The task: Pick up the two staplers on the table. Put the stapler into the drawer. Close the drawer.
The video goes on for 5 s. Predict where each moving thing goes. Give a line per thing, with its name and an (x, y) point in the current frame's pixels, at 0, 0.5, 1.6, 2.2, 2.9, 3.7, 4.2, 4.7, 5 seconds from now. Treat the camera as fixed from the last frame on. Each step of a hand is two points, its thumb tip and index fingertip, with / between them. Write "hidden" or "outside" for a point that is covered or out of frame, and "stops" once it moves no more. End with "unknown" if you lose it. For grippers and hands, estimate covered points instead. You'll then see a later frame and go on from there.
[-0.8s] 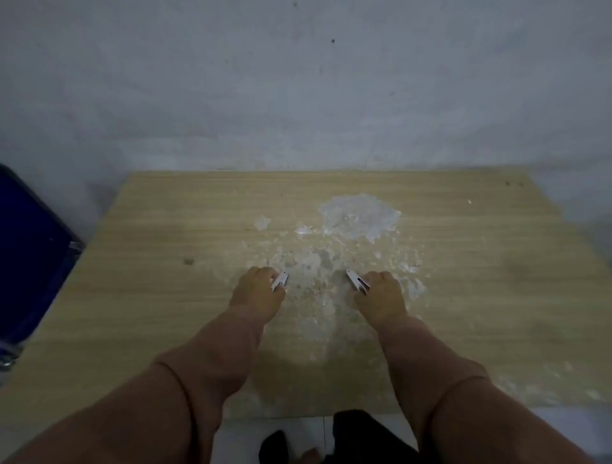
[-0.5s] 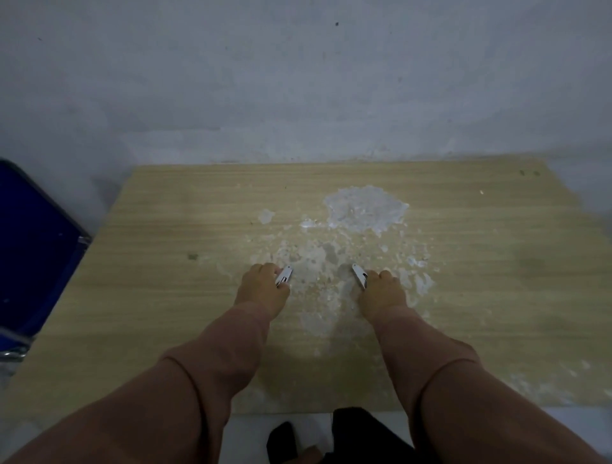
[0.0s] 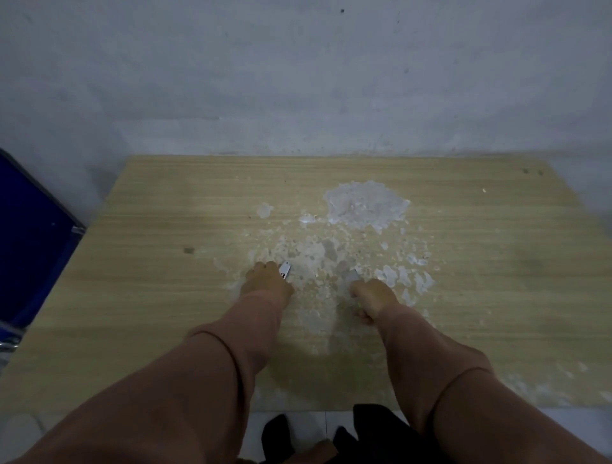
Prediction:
metal stapler with purple end: (284, 272) (314, 272) (527, 398) outside (561, 435) (588, 441) (588, 441) hidden hidden
metal stapler with green end: (358, 280) (352, 280) outside outside outside outside outside outside hidden
white desk drawer: hidden hidden (580, 434) (580, 434) (580, 434) (572, 431) (587, 423) (600, 409) hidden
left hand: (287, 282)/(271, 270) (319, 264)/(313, 267) (515, 397)/(517, 397) (544, 458)/(559, 462) (537, 431)/(514, 411) outside outside/(532, 454) (557, 447)/(556, 424) (531, 436)/(533, 407)
right hand: (351, 291)/(352, 297) (342, 285)/(347, 283) (542, 406)/(541, 401) (567, 429)/(555, 425) (581, 461)/(573, 432) outside outside/(609, 441) outside/(603, 416) outside/(600, 405)

